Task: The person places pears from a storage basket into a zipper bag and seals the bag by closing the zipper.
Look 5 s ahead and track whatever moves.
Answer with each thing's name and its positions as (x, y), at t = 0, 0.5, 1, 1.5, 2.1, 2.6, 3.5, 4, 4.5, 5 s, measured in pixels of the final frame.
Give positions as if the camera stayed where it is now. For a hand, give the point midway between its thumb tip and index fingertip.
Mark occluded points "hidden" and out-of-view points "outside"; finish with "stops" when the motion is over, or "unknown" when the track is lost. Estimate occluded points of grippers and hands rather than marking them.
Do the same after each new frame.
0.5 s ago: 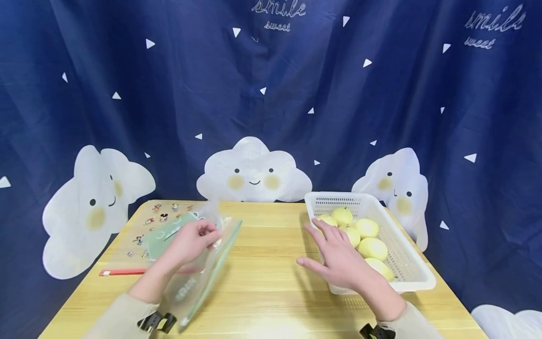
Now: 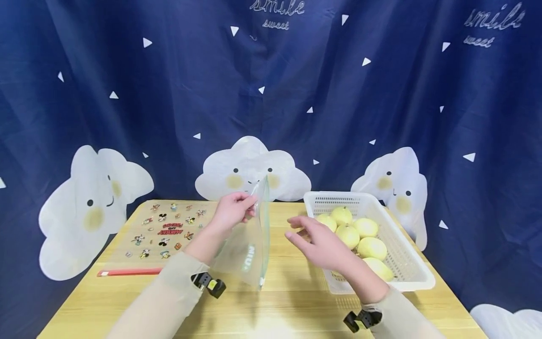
clear zipper bag with green dinosaur print: (244, 240) (257, 238) (256, 237) (260, 229) stops
yellow pear: hidden hidden hidden (340, 261) (340, 261) (340, 261) (338, 258) (341, 217) (309, 187) (276, 199)
left hand: (255, 200) (268, 196) (266, 204) unknown
right hand: (285, 228) (276, 215) (274, 213) (300, 207) (299, 206) (328, 229) (334, 260) (338, 213) (307, 184) (270, 196)

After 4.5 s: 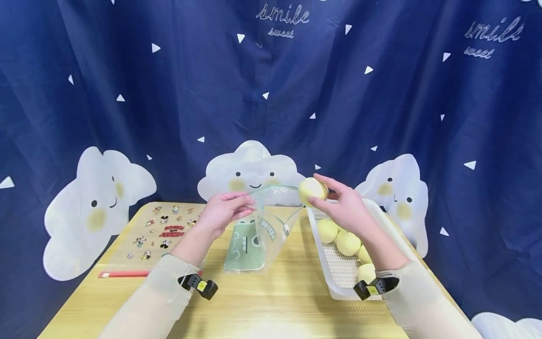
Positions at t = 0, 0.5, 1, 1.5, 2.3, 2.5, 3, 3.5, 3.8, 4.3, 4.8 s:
yellow pear: (313, 191) (279, 202) (278, 230) (261, 250) stops
yellow pear: (367, 274) (367, 274) (367, 274) (367, 274) (367, 274) (371, 277) (370, 277) (364, 256) (358, 231) (329, 202) (290, 201)
right hand: (310, 188) (274, 200) (270, 209) (310, 214) (364, 266) (366, 274) (366, 275) (359, 249) (355, 227) (328, 197) (293, 195)

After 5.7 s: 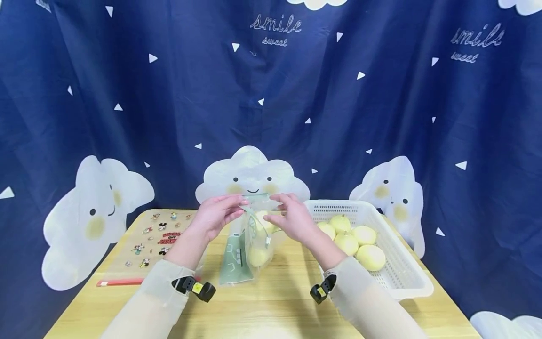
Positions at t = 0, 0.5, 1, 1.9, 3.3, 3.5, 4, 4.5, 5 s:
clear zipper bag with green dinosaur print: (250, 239) (254, 233) (259, 226) (262, 226) (259, 232) stops
yellow pear: (370, 258) (370, 258) (370, 258) (371, 258) (352, 226) (345, 213) (326, 195) (303, 188) (282, 193)
left hand: (241, 198) (242, 194) (248, 179) (246, 174) (244, 182) stops
right hand: (266, 208) (312, 201) (347, 217) (361, 256) (347, 228) (343, 216) (323, 200) (300, 193) (277, 195)

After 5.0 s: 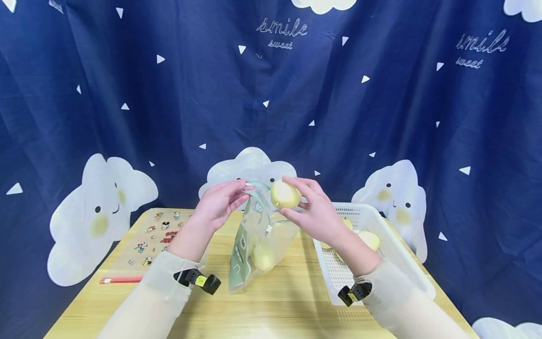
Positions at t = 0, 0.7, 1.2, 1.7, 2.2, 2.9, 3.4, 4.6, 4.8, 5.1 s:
yellow pear: (286, 194) (268, 250) stops
yellow pear: (325, 244) (325, 244) (325, 244) (325, 244) (325, 244) (324, 228) (334, 203) (290, 194) (279, 201) (258, 225)
right hand: (281, 196) (296, 192) (326, 196) (325, 208) (321, 234) (325, 229) (334, 203) (289, 198) (278, 204) (279, 195)

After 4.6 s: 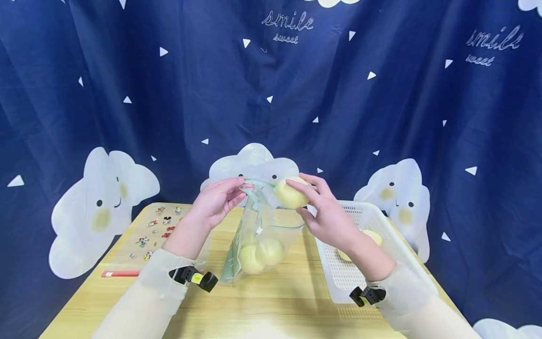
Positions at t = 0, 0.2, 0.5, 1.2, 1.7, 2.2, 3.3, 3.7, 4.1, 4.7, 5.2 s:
clear zipper bag with green dinosaur print: (262, 232) (261, 233) (260, 232) (258, 231) (257, 232) (266, 224) (269, 225) (275, 224) (274, 231) stops
yellow pear: (293, 193) (283, 200) (261, 224) (261, 224) (261, 224) hidden hidden hidden hidden hidden hidden
left hand: (244, 181) (243, 180) (238, 178) (240, 179) (238, 181) (241, 179) (248, 182) (230, 176) (232, 185) (227, 182) (223, 185)
right hand: (292, 197) (281, 202) (282, 193) (261, 243) (265, 234) (296, 185) (303, 198) (324, 185) (323, 197) stops

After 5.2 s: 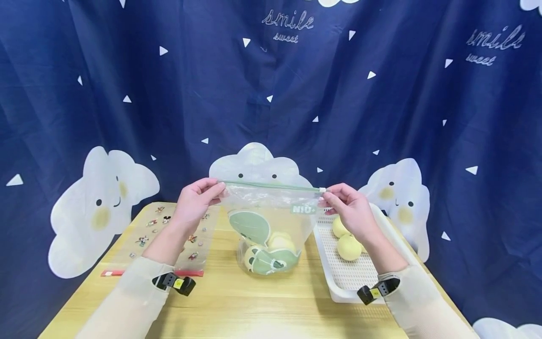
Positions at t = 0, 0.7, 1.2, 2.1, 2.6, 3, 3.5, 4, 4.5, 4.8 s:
left hand: (223, 185) (306, 187) (315, 191) (283, 190) (247, 187) (228, 185) (226, 200) (230, 189) (234, 213) (233, 221)
right hand: (324, 196) (319, 196) (319, 196) (325, 196) (326, 196) (326, 196) (323, 196) (320, 204) (317, 222) (310, 227)

